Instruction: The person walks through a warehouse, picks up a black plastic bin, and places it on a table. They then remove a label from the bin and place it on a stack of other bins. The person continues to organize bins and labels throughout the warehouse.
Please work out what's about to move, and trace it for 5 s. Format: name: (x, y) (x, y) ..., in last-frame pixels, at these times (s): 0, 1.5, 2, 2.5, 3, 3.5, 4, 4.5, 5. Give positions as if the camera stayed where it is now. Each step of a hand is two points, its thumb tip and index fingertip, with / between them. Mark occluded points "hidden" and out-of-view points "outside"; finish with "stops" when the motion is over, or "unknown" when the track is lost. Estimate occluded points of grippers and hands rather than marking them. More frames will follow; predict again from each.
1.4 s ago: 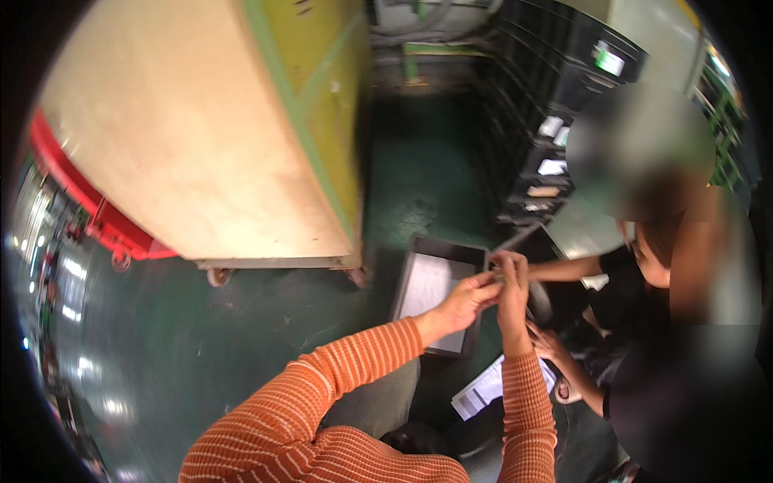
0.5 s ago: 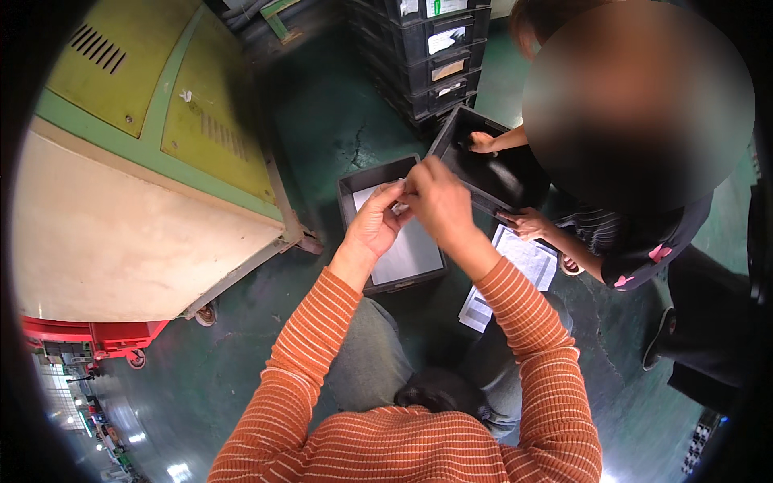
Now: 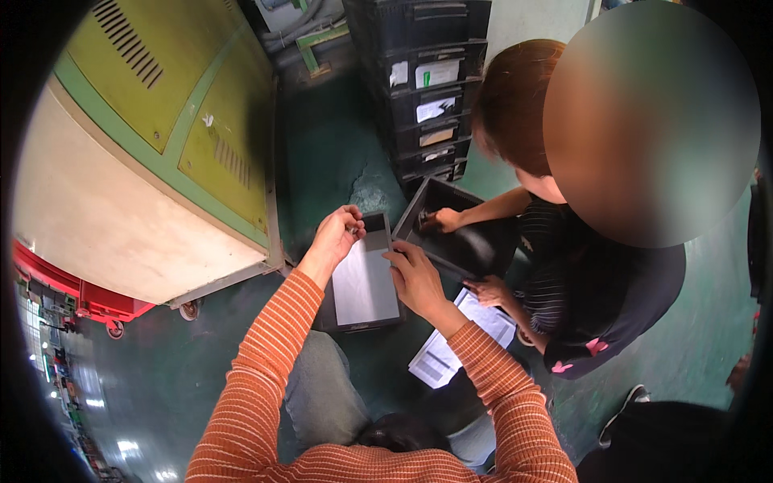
crumpled wad of label scraps: (353, 228) hidden hidden hidden (397, 157) (374, 123) (382, 77) (385, 74) (378, 122)
small white label: (399, 74) (415, 110) (414, 110) (428, 121) (385, 145) hidden hidden hidden hidden
white label with green mark: (437, 74) (437, 74) (437, 74) (437, 74) (437, 74) (434, 77) (431, 80) (442, 79) (456, 90)
left hand: (355, 219)/(356, 210) (420, 140)/(395, 126) (420, 140)/(394, 126) (416, 143)/(386, 119) (399, 148)/(406, 150) (367, 100)/(382, 117) (402, 71)/(388, 73) stops
right hand: (395, 271)/(388, 255) (433, 121)/(438, 121) (441, 119)/(445, 116) (450, 136)/(457, 136) (391, 172)/(394, 167) (431, 76)/(434, 77) (430, 71)/(435, 73) (439, 80)/(445, 82) (458, 96)/(461, 100)

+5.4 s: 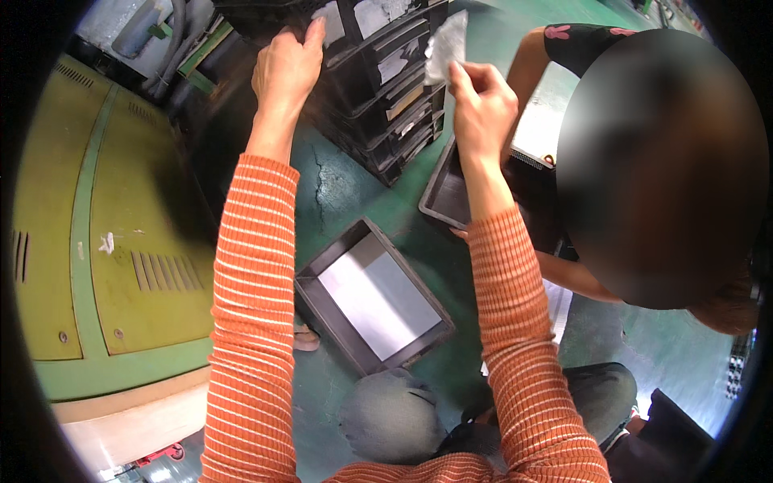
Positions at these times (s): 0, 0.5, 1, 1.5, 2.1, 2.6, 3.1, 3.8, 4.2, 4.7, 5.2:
stack of black plastic bins: (360, 75) (360, 75) (360, 75) (360, 75) (343, 39) (293, 76) (261, 101) (212, 91) (225, 78) (227, 80) (245, 97)
crumpled wad of label scraps: (334, 189) (360, 259) (373, 284) (381, 269) (347, 132) (291, 175) (245, 218) (206, 194) (203, 178) (201, 173) (218, 187)
white label with green mark: (446, 48) (356, 210) (366, 266) hidden hidden hidden hidden hidden hidden hidden hidden
left hand: (321, 24)/(292, 44) (357, 217)/(375, 216) (384, 281)/(364, 234) (390, 263)/(395, 244) (340, 119)/(318, 97) (254, 142)/(226, 135) (235, 218)/(203, 199) (195, 179)/(194, 177) (198, 157)/(200, 155) (196, 150)/(192, 148) (195, 66)/(157, 101)
right hand: (451, 67)/(454, 71) (366, 264)/(372, 249) (385, 285)/(381, 268) (395, 274)/(396, 263) (437, 32)/(452, 5) (383, 136)/(392, 68) (346, 76)/(343, 41) (311, 108)/(324, 94) (294, 138)/(308, 129) (294, 153)/(299, 151) outside

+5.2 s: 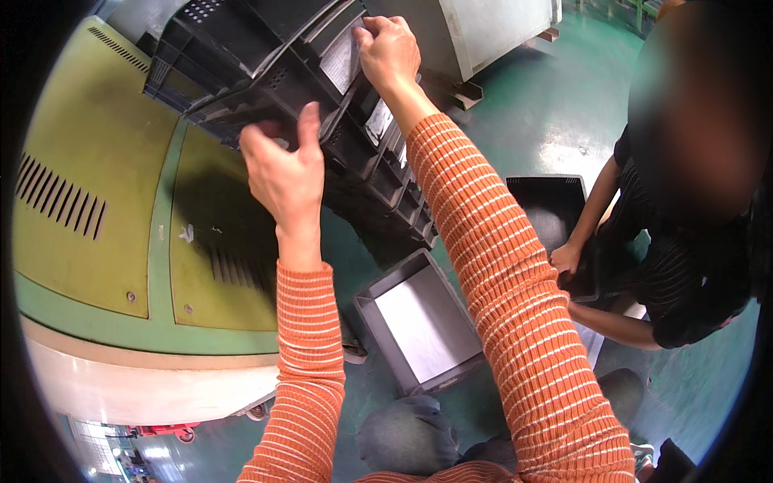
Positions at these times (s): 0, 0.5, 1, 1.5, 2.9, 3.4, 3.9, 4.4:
crumpled wad of label scraps: (297, 206) (323, 229) (363, 264) hidden hidden hidden (349, 259) (388, 288)
pale white label: (344, 58) (452, 110) (385, 265) hidden hidden hidden hidden hidden
white label with green stripe: hidden hidden (450, 216) (450, 216) (415, 231) (424, 235) (444, 241) (385, 283)
left hand: (307, 112)/(269, 130) (308, 112)/(261, 123) (369, 248)/(370, 241) (394, 205)/(363, 220) (354, 230)/(342, 247) (354, 229)/(341, 246) (376, 253)/(360, 256) (389, 277)/(398, 268)
right hand: (362, 29)/(368, 25) (452, 106)/(457, 103) (385, 286)/(378, 269) (445, 265)/(445, 252) (424, 221)/(431, 217) (435, 245)/(439, 243) (445, 263)/(451, 255) (410, 311)/(422, 293)

